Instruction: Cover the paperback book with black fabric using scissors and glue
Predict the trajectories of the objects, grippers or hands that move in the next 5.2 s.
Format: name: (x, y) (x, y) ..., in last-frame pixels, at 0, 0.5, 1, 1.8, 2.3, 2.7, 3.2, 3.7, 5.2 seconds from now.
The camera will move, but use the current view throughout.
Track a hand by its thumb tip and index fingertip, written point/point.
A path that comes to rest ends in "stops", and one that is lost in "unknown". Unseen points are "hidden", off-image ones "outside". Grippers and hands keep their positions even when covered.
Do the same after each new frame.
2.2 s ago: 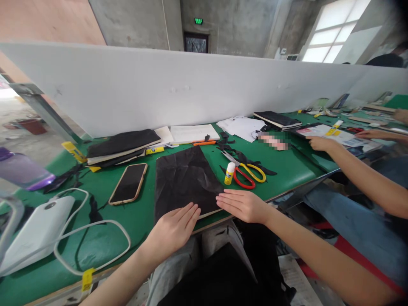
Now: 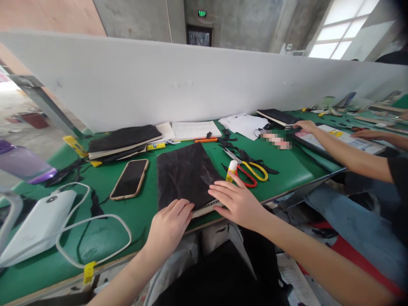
left hand: (190, 211)/(194, 207) (188, 214)/(193, 208) (200, 219)/(200, 204) (195, 212)/(203, 205) (194, 214)/(202, 206) (195, 212)/(202, 205) (196, 211)/(202, 205) (199, 216)/(205, 205) (200, 229)/(208, 211)
right hand: (216, 206)/(208, 193) (212, 200)/(208, 198) (214, 199)/(210, 199) (233, 204)/(223, 200) (232, 202)/(223, 199) (233, 202)/(225, 200) (224, 204)/(214, 201) (226, 206)/(217, 202) (210, 231)/(208, 206)

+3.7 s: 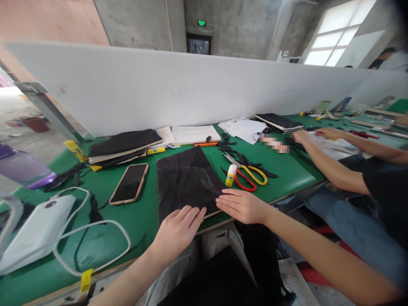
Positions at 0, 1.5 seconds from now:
left hand: (199, 220)/(205, 209) (200, 234)/(208, 216)
right hand: (226, 210)/(218, 206) (210, 236)/(208, 210)

